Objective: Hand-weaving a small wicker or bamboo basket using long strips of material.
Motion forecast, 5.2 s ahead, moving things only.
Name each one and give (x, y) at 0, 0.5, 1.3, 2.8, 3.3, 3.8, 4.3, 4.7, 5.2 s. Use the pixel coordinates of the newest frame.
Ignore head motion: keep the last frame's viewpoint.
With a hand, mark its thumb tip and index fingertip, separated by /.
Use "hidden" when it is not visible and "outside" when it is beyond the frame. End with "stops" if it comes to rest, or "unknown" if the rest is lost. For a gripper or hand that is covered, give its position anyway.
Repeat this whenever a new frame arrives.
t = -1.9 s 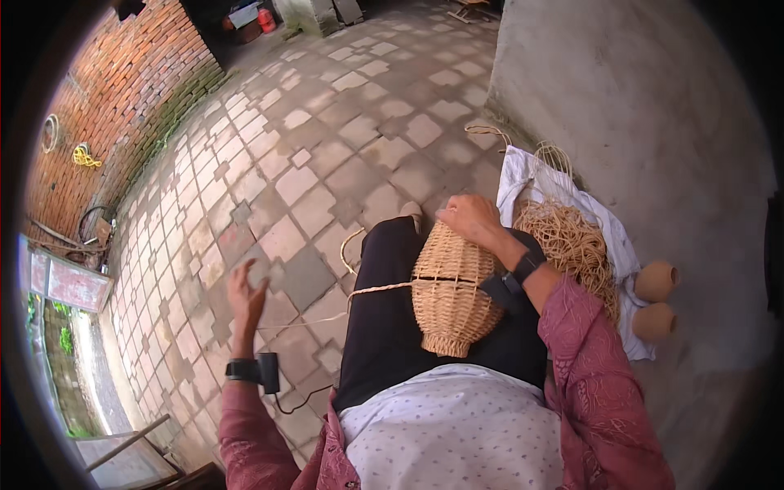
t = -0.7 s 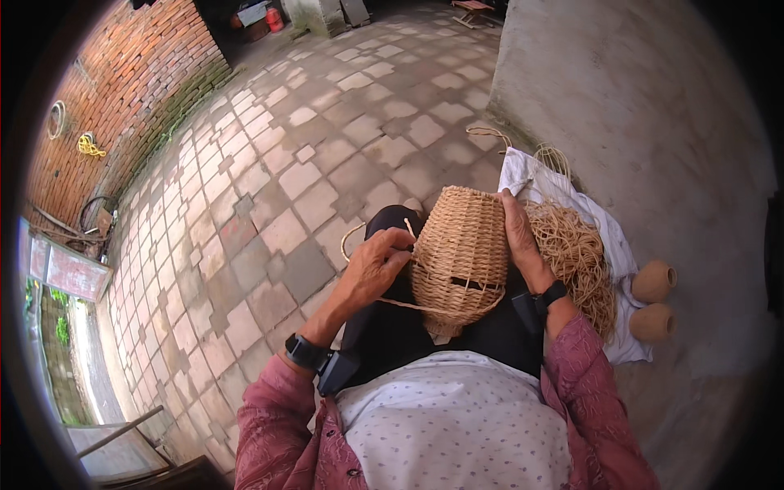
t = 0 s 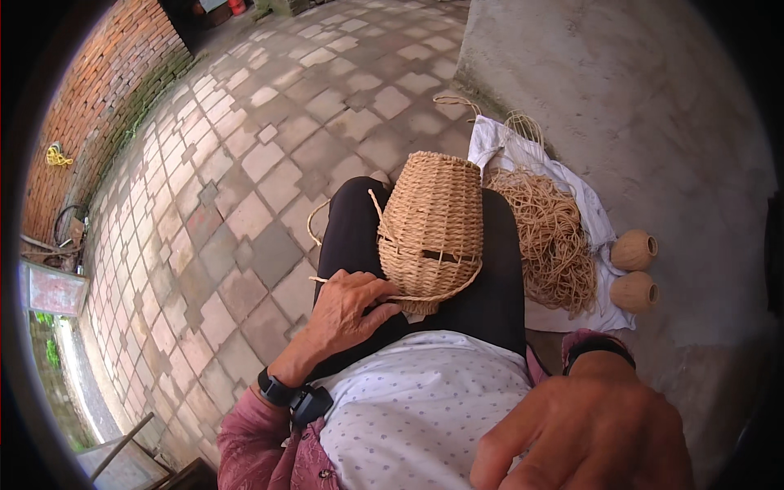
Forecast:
long tan weaving strand: (416, 299) (417, 295) (474, 305) (454, 315) (428, 301) (437, 309) stops
left hand: (397, 310)/(393, 295) (396, 307)/(388, 302) (426, 343)/(442, 298) (408, 264)/(411, 249) (398, 258)/(396, 252) (408, 267)/(400, 259) stops
right hand: outside (471, 304)/(456, 278) (524, 296)/(524, 304) (519, 247)/(514, 243) (451, 251)/(446, 241) (437, 248)/(437, 240) (434, 252)/(433, 246) (450, 245)/(450, 239) (463, 247)/(458, 241)

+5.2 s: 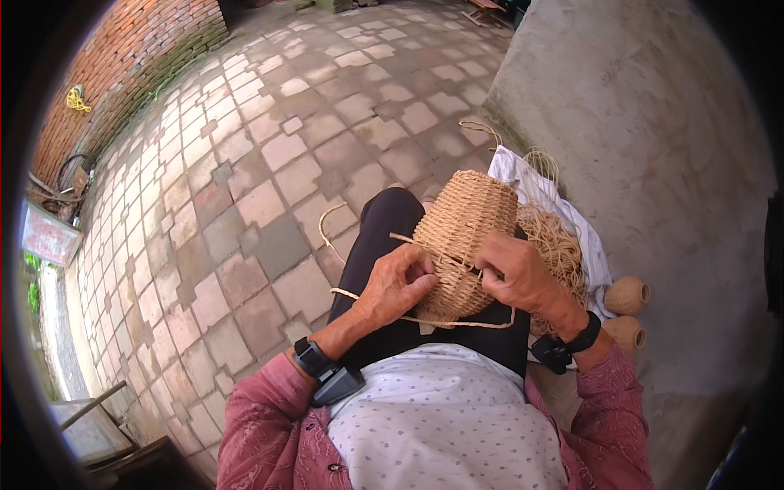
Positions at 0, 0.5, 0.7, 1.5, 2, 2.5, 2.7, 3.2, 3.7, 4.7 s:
woven wicker basket: (463, 245) (462, 242) (463, 243) (457, 247) (467, 243) (470, 247) (466, 246) (467, 247) (474, 254) (477, 252)
long tan weaving strand: (453, 323) (447, 322) (447, 322) (455, 323) (476, 324) (460, 323) (466, 313) (483, 312) (491, 340) (496, 340)
left hand: (434, 281)/(425, 274) (431, 279)/(422, 274) (430, 279)/(422, 274) (417, 274)/(410, 269) (444, 292)/(459, 275) (467, 246)/(459, 245) (475, 243)/(468, 239) (486, 239)/(473, 239) (464, 236)/(456, 238) (396, 240)/(394, 232)
right hand: (487, 270)/(484, 264) (467, 281)/(476, 272) (461, 275)/(468, 267) (517, 258)/(521, 268) (491, 293)/(492, 298) (487, 297)/(486, 297) (502, 292)/(496, 293) (519, 297)/(513, 298) (526, 332)/(521, 333) (530, 338)/(532, 336)

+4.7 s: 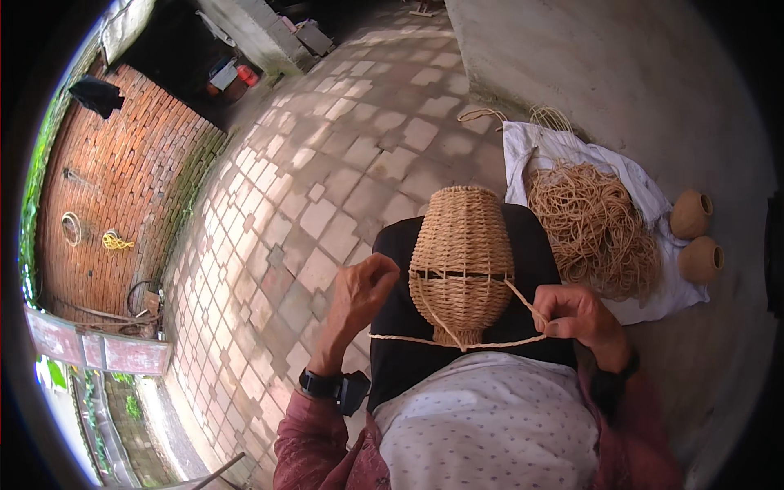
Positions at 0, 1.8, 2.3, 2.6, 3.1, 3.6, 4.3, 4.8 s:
woven wicker basket: (462, 265) (442, 265) (457, 268) (457, 261) (468, 261) stops
long tan weaving strand: (508, 343) (444, 324) (452, 327) (457, 322) (469, 333) (459, 312) (446, 274) (449, 262)
left hand: (397, 278)/(394, 270) (437, 293)/(436, 278) (440, 293)/(434, 276) (441, 283)/(436, 275) (435, 298)/(431, 293) (419, 288)/(415, 286) (410, 286)/(409, 284) (418, 283)/(415, 282)
right hand: (545, 332)/(549, 328) (439, 282)/(417, 258) (418, 265)/(417, 261) (449, 247)/(452, 244) (493, 283)/(496, 282) (499, 272)/(504, 271) (489, 265)/(488, 260) (493, 243)/(493, 240)

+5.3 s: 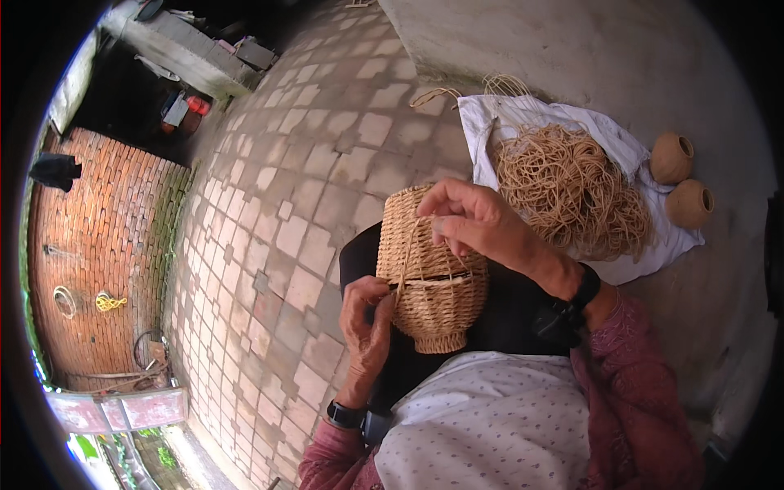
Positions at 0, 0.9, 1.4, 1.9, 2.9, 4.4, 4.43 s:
woven wicker basket: (431, 269) (441, 268) (445, 274) (489, 262) (398, 302) (383, 297) (385, 297)
long tan weaving strand: (409, 251) (369, 228) (357, 227) (383, 227) (379, 199) (401, 197) (401, 197)
left hand: (389, 297)/(384, 294) (380, 296)/(378, 284) (392, 295)/(391, 282) (384, 327)/(387, 322) (349, 241)/(358, 240) (338, 248)/(347, 254) (339, 247)/(348, 254)
right hand: (435, 234)/(423, 224) (405, 195)/(415, 181) (464, 203)/(462, 190) (494, 164)/(495, 170) (444, 171)/(442, 171) (479, 238)/(476, 235) (478, 240)/(475, 237)

